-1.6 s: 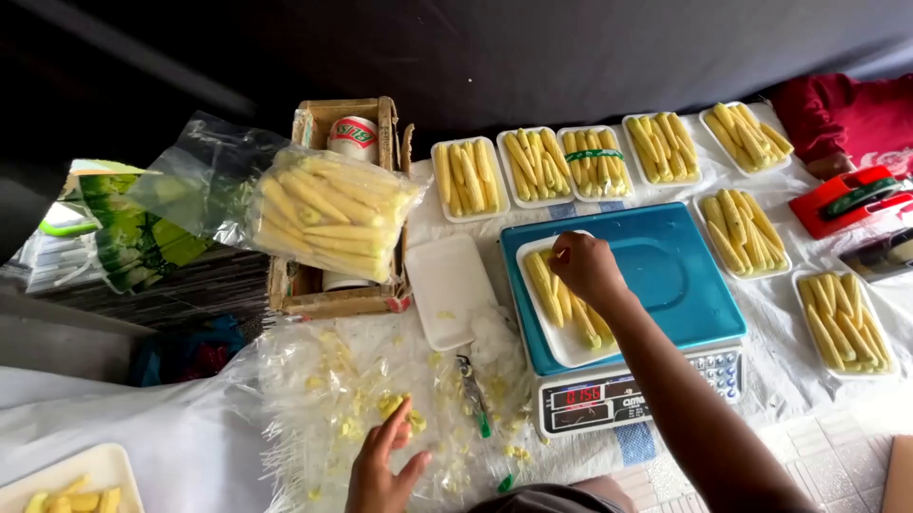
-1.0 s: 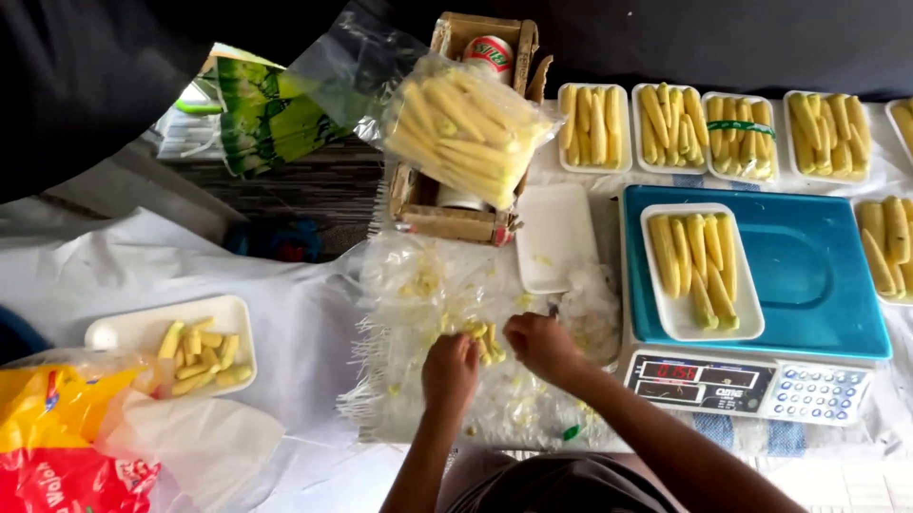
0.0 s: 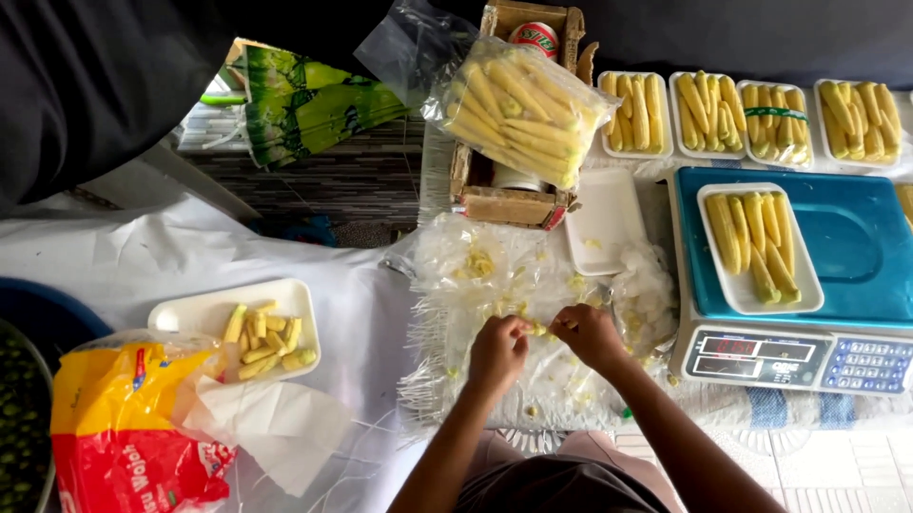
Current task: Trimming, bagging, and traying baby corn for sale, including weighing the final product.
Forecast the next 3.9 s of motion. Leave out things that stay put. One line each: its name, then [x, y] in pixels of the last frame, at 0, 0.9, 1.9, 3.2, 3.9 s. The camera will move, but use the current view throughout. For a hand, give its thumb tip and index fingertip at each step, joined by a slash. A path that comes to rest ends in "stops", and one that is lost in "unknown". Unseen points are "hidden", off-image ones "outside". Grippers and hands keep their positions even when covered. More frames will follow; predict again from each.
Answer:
clear plastic bag of baby corn: [521, 111] [521, 111] [521, 111] [639, 206] [509, 259]
green-handled knife: [625, 412] [625, 412] [625, 412] [625, 412] [611, 306]
small baby corn offcuts: [531, 328] [488, 314] hidden hidden hidden
left hand: [524, 342]/[527, 332] [505, 317]/[503, 314] [369, 214]/[331, 188] [633, 67]/[641, 101] [436, 173]/[439, 168]
right hand: [552, 327]/[553, 322] [531, 310]/[517, 298] [558, 261]/[535, 241] [613, 376]/[621, 344] [622, 323]/[606, 331]

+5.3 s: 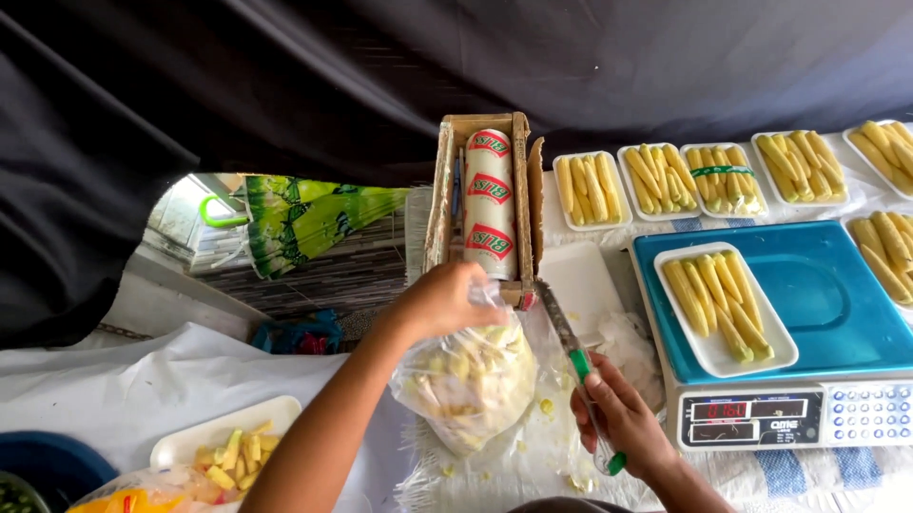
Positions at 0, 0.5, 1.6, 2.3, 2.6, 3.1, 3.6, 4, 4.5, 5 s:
clear plastic bag of baby corn: [465, 378] [480, 394] [491, 405] [491, 401] [494, 405] [495, 400] [503, 358] [509, 348] [507, 355] [504, 344]
green-handled knife: [578, 363] [582, 388] [588, 403] [599, 409] [582, 404] [570, 402] [571, 374] [555, 369] [547, 353] [533, 357]
left hand: [507, 319]/[488, 283] [487, 327]/[491, 339] [534, 341]/[538, 339] [521, 342]/[531, 337] [520, 345]/[546, 333] [534, 327]/[547, 324] [551, 287]/[557, 289] [561, 269]/[575, 260] [568, 269]/[583, 265] [556, 249]/[560, 241]
right hand: [592, 379]/[570, 363] [590, 403]/[571, 385] [583, 380]/[568, 328] [596, 388]/[580, 337] [577, 379]/[560, 331] [564, 368]/[549, 330] [566, 344]/[554, 306] [555, 350]/[539, 311] [539, 316]/[516, 296] [529, 331]/[519, 296]

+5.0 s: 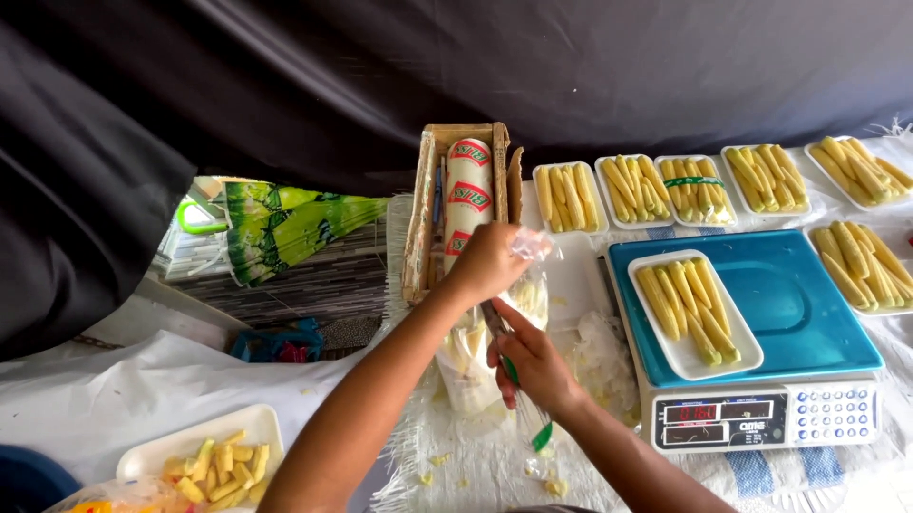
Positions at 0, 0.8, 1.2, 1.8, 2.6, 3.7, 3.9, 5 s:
clear plastic bag of baby corn: [482, 353] [484, 358] [485, 356] [498, 330] [498, 328] [491, 325] [490, 328] [493, 345]
green-handled knife: [509, 366] [515, 337] [505, 333] [489, 340] [473, 343] [459, 341] [465, 345] [598, 384]
strip of clear plastic: hidden hidden hidden hidden [494, 189] [440, 217] [436, 220] [355, 371]
left hand: [531, 260]/[536, 252] [554, 261]/[559, 253] [547, 239]/[550, 235] [545, 217]/[548, 208] [519, 182]/[519, 181] [456, 164]/[457, 168] [446, 160]/[449, 164] [331, 390]/[275, 365]
right hand: [505, 340]/[496, 306] [503, 319]/[486, 303] [501, 323]/[485, 297] [489, 328]/[481, 292] [483, 347]/[475, 308] [467, 345]/[447, 313] [481, 361]/[455, 325] [610, 402]/[593, 386]

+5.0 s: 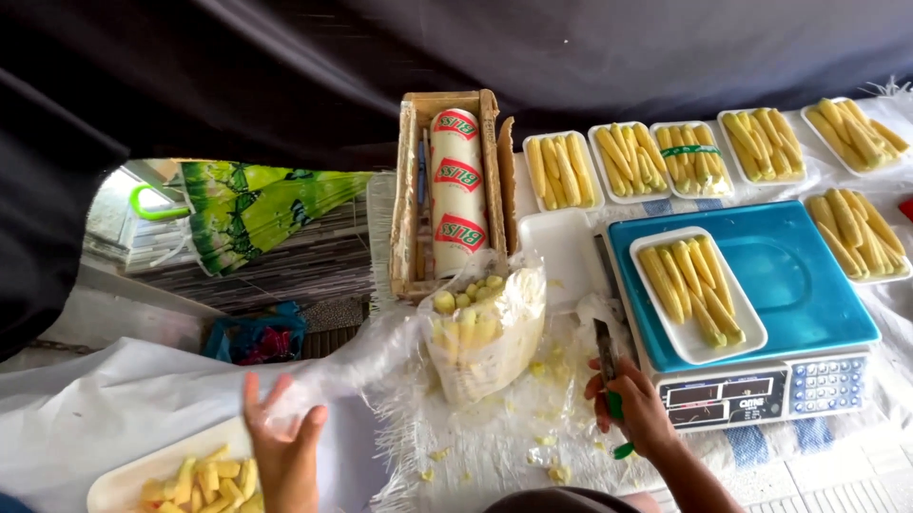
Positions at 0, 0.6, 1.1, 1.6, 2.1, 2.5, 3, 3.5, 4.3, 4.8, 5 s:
green-handled knife: [611, 385] [603, 387] [623, 488] stops
long baby corn cob: hidden [505, 294] [516, 272] [512, 296] [546, 341] [392, 306] [429, 285] [533, 372] [529, 393] [525, 391] [538, 386]
baby corn cob with green tip: hidden hidden hidden hidden hidden hidden hidden [575, 425] [585, 393] [579, 394] [602, 388]
strip of clear plastic: [342, 370] [381, 330] stops
left hand: [318, 406]/[252, 376] [514, 339]/[520, 336] [501, 282]/[499, 281] [509, 294]/[519, 262] [550, 351]/[529, 307] [421, 283]/[417, 274] [473, 294]/[455, 283] [579, 402]/[568, 391] [584, 409]/[573, 386] [573, 390]/[568, 383] [576, 378]/[573, 379]
right hand: [610, 385]/[592, 369] [601, 393]/[604, 371] [577, 376]/[563, 336] [526, 342]/[519, 297] [533, 388]/[542, 370] [544, 423]/[563, 474] [566, 451]/[541, 451] [572, 426]/[548, 431] [565, 418]/[578, 408] [572, 409]/[584, 397] [599, 405]/[609, 388]

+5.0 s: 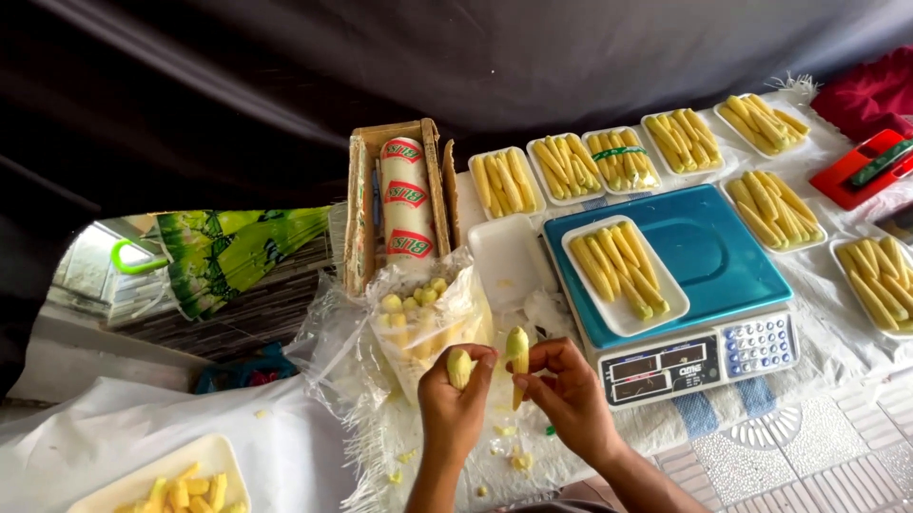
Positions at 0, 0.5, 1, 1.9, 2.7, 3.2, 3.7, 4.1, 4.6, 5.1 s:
green-handled knife: [551, 427] [551, 427] [574, 363] [568, 366] [549, 343] [610, 381] stops
long baby corn cob: [459, 369] [454, 406] [478, 413] [480, 398] [470, 395] [492, 391] [576, 395] [640, 389] [626, 372] [631, 365]
baby corn cob with green tip: [518, 365] [483, 400] [510, 399] [516, 384] [512, 384] [535, 380] [644, 368] [688, 385] [709, 377] [685, 393]
left hand: [491, 357]/[491, 360] [492, 386]/[487, 382] [510, 393]/[518, 392] [526, 392]/[520, 368] [510, 395]/[512, 376] [531, 383]/[516, 394] [586, 373]/[598, 350] [659, 398]/[649, 384] [614, 383]/[618, 362] [616, 329]/[613, 326]
right hand: [517, 380]/[525, 364] [555, 394]/[559, 398] [579, 394]/[565, 379] [577, 400]/[539, 350] [552, 361]/[538, 328] [555, 389]/[537, 357] [665, 361]/[663, 356] [649, 382]/[643, 377] [673, 368]/[675, 365] [656, 415]/[644, 399]

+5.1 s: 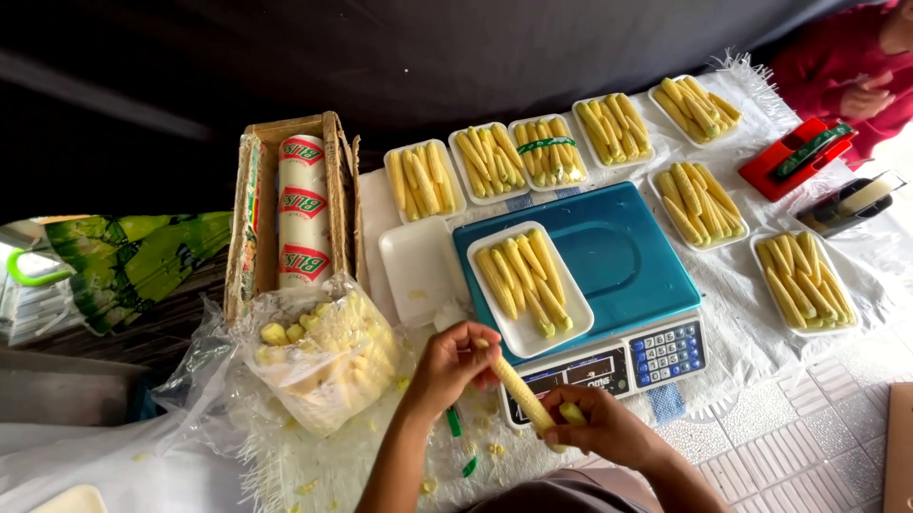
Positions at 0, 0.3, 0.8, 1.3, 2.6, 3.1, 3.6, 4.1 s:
long baby corn cob: [516, 388] [556, 376] [550, 353] [526, 321] [513, 308] stops
baby corn cob with green tip: [572, 413] [599, 401] [593, 379] [562, 355] hidden hidden hidden [540, 288]
left hand: [496, 353]/[498, 348] [519, 323]/[498, 270] [518, 313]/[503, 255] [513, 311]/[494, 252] [510, 309]/[491, 255] [479, 254]/[475, 241] [483, 252]/[478, 244] [475, 252]/[468, 242]
right hand: [541, 438]/[533, 419] [569, 409]/[571, 408] [566, 384]/[563, 383] [543, 352]/[545, 340] [531, 345]/[534, 332] [534, 344]/[536, 327] [533, 344]/[535, 329] [532, 300]/[524, 278]

